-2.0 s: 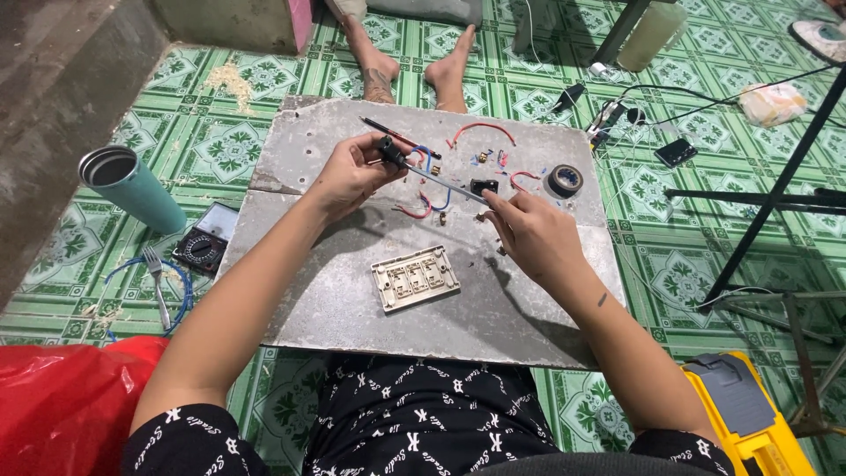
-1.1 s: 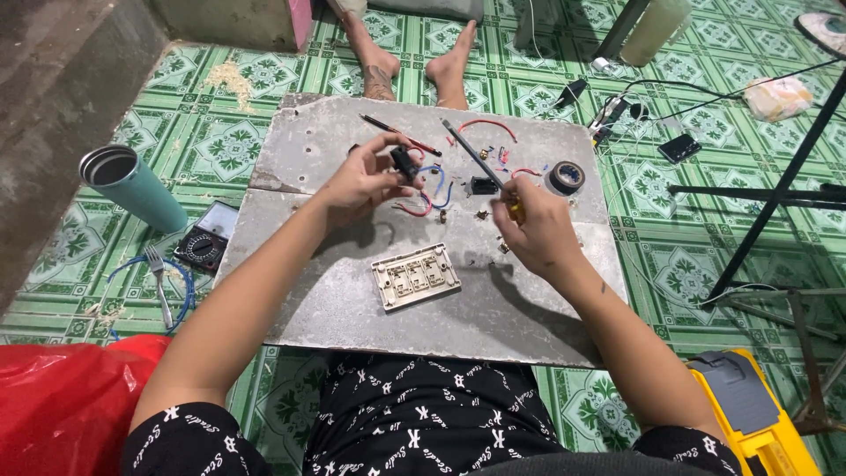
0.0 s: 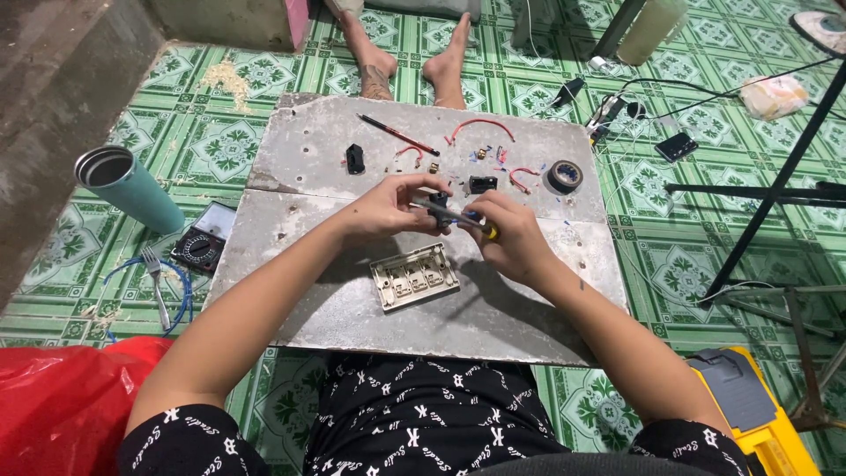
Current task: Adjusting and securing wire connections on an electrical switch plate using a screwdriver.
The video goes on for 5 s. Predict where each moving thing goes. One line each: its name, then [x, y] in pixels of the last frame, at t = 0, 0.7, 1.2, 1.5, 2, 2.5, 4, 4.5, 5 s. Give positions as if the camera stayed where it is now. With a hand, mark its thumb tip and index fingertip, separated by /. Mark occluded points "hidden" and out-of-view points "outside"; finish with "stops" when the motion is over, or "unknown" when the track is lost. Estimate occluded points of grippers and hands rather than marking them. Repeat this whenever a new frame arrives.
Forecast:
yellow-handled screwdriver: [465, 221] [483, 181] [475, 193] [473, 203] [473, 208] [473, 211] [478, 206] stops
black switch module: [439, 212] [410, 164] [396, 159] [393, 157] [394, 159] [395, 161] [399, 168] stops
short blue wire: hidden [446, 163] [428, 154] [425, 155] [425, 158] [425, 160] stops
left hand: [435, 221]/[449, 190] [415, 176]/[414, 141] [401, 173]/[402, 148] [395, 173]/[399, 149] [390, 171]/[401, 142] [391, 172]/[405, 147] [395, 180]/[408, 157] stops
right hand: [466, 219]/[466, 217] [495, 211]/[481, 179] [496, 222]/[482, 193] [499, 229]/[483, 204] [498, 230]/[481, 208] [496, 234]/[477, 209] [495, 228]/[489, 205] [503, 223]/[486, 204] [501, 224]/[487, 197]

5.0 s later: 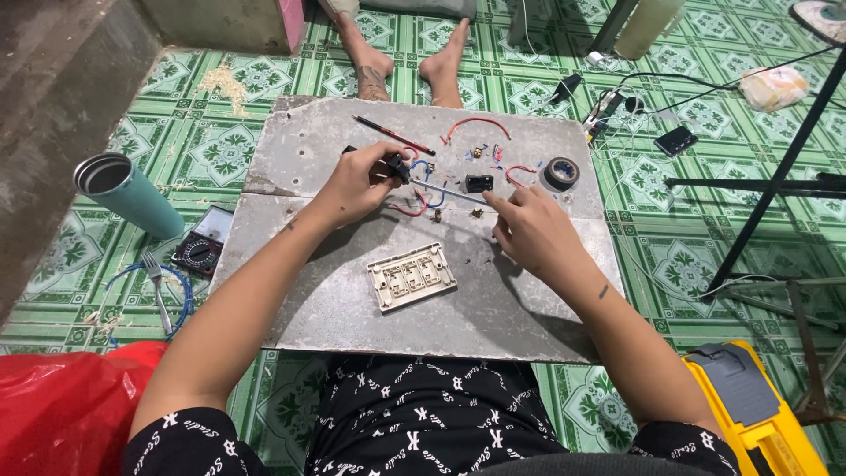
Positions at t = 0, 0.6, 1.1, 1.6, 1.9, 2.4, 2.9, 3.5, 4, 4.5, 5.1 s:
right hand: [499, 220]/[484, 194] [508, 212]/[486, 196] [496, 213]/[490, 194] [505, 211]/[502, 198] [503, 212]/[496, 195] [495, 216]/[490, 201] stops

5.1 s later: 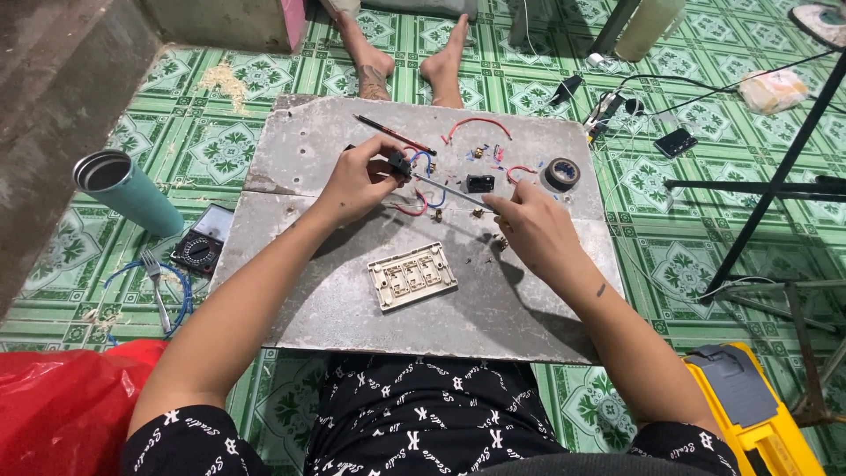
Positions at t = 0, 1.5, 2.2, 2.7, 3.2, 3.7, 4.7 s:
yellow-handled screwdriver: [481, 202] [490, 203] [495, 199] [460, 234] [510, 189] [496, 203] [510, 166]
black switch module: [399, 165] [404, 175] [411, 173] [438, 214] [413, 178] [396, 180] [405, 186]
short blue wire: [424, 152] [423, 162] [445, 172] [460, 224] [514, 198] [515, 194] [518, 186]
left hand: [398, 178]/[406, 155] [397, 186]/[411, 166] [414, 190]/[416, 162] [433, 227]/[445, 200] [419, 196]/[417, 167] [408, 192]/[394, 170] [400, 200]/[401, 186]
right hand: [504, 216]/[488, 198] [512, 210]/[499, 196] [504, 202]/[489, 179] [467, 224]/[462, 218] [518, 191]/[515, 171] [509, 211]/[502, 184] [527, 199]/[518, 163]

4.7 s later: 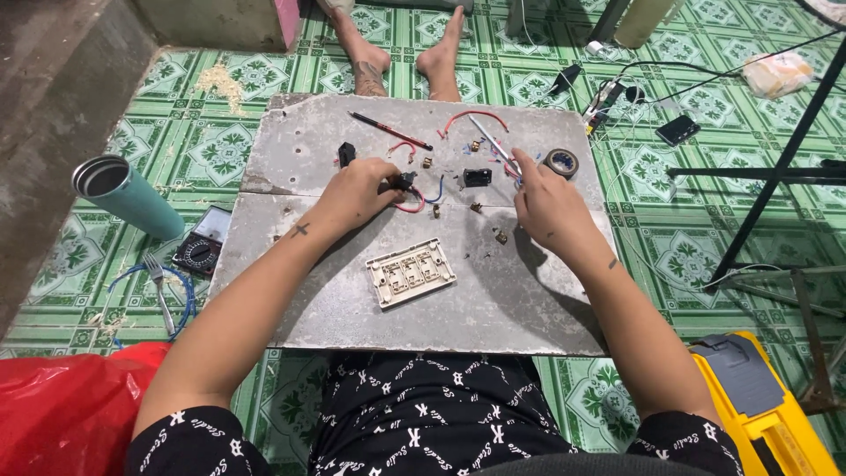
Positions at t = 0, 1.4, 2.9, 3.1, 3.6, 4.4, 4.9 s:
yellow-handled screwdriver: [506, 157] [512, 177] stops
black switch module: [402, 181] [424, 174] [433, 209] [435, 214] [435, 213] [452, 226] [451, 219]
short blue wire: [516, 177] [536, 174] stops
small brass terminal: [476, 208] hidden [455, 208] [455, 207] [456, 209] hidden hidden
left hand: [397, 195]/[398, 181] [409, 175]/[425, 148] [427, 191]/[428, 208] [429, 199]/[434, 209] [427, 191]/[434, 213] [443, 211]/[448, 216] [442, 216]/[451, 206]
right hand: [525, 191]/[515, 154] [477, 210]/[473, 203] [471, 213]/[458, 206] [471, 212]/[459, 206] [472, 215]/[461, 202] [466, 217]/[455, 215] [468, 215]/[453, 213]

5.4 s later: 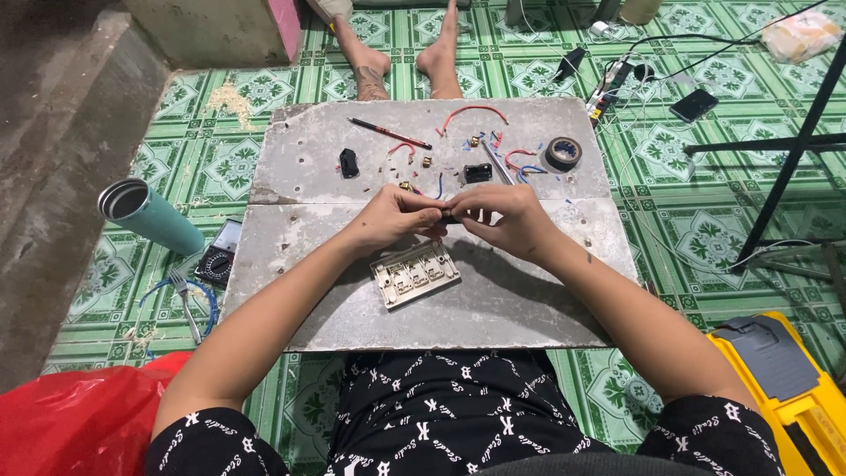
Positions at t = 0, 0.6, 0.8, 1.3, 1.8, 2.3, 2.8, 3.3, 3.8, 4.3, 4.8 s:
small brass terminal: hidden hidden hidden hidden hidden hidden [502, 229] [497, 223] [472, 208] [459, 216] [452, 215]
left hand: [439, 213]/[449, 200] [441, 217]/[450, 204] [439, 217]/[450, 203] [439, 221]/[451, 199] [438, 220]/[450, 201] [438, 223]/[448, 211] [435, 212]/[446, 196] [440, 207]/[452, 207] [443, 212]/[453, 219] [442, 210]/[452, 211] [442, 208]/[451, 211]
right hand: [462, 213]/[457, 216] [461, 215]/[454, 217] [464, 218]/[454, 220] [460, 219]/[454, 203] [458, 225]/[453, 208] [454, 235]/[450, 213] [512, 232]/[508, 221] [503, 228]/[498, 218] [478, 212]/[470, 193] [471, 218]/[462, 213] [468, 223]/[458, 217]

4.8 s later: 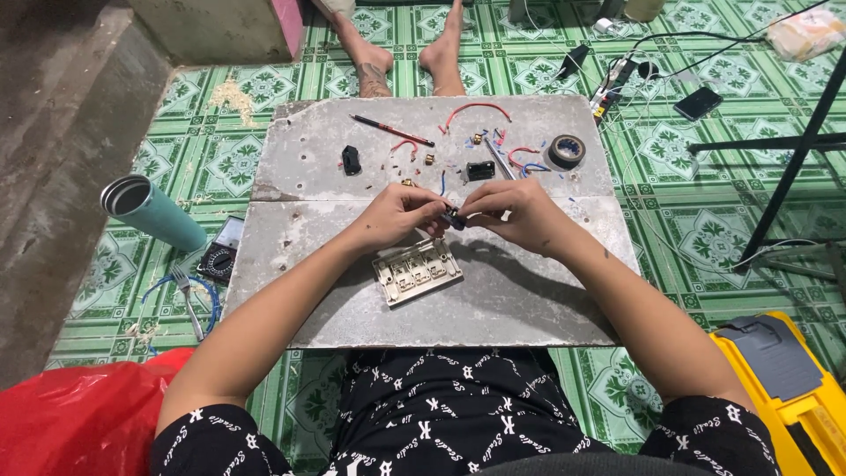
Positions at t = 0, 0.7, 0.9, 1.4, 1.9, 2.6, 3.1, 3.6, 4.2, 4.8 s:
black switch module: [453, 218] [453, 214] [459, 226] [465, 216] [465, 206] [478, 196] [467, 207] [460, 214] [458, 218] [454, 219]
cream switch plate: [418, 271] [418, 271] [418, 271] [418, 271] [429, 251] [445, 244] [442, 223] stops
left hand: [444, 205]/[453, 209] [443, 203]/[454, 206] [449, 215]/[455, 216] [436, 246]/[430, 231] [418, 246]/[429, 223] [426, 269]/[453, 206] [440, 254]/[448, 162] [457, 257]/[451, 167] [464, 253]/[461, 178] [461, 249]/[460, 197]
right hand: [470, 221]/[459, 215] [465, 231]/[450, 193] [468, 238]/[446, 202] [468, 239]/[463, 194] [463, 233]/[460, 172] [471, 222]/[473, 171] [467, 228]/[463, 186] [459, 233]/[454, 187] [456, 234]/[453, 196] [456, 239]/[468, 200]

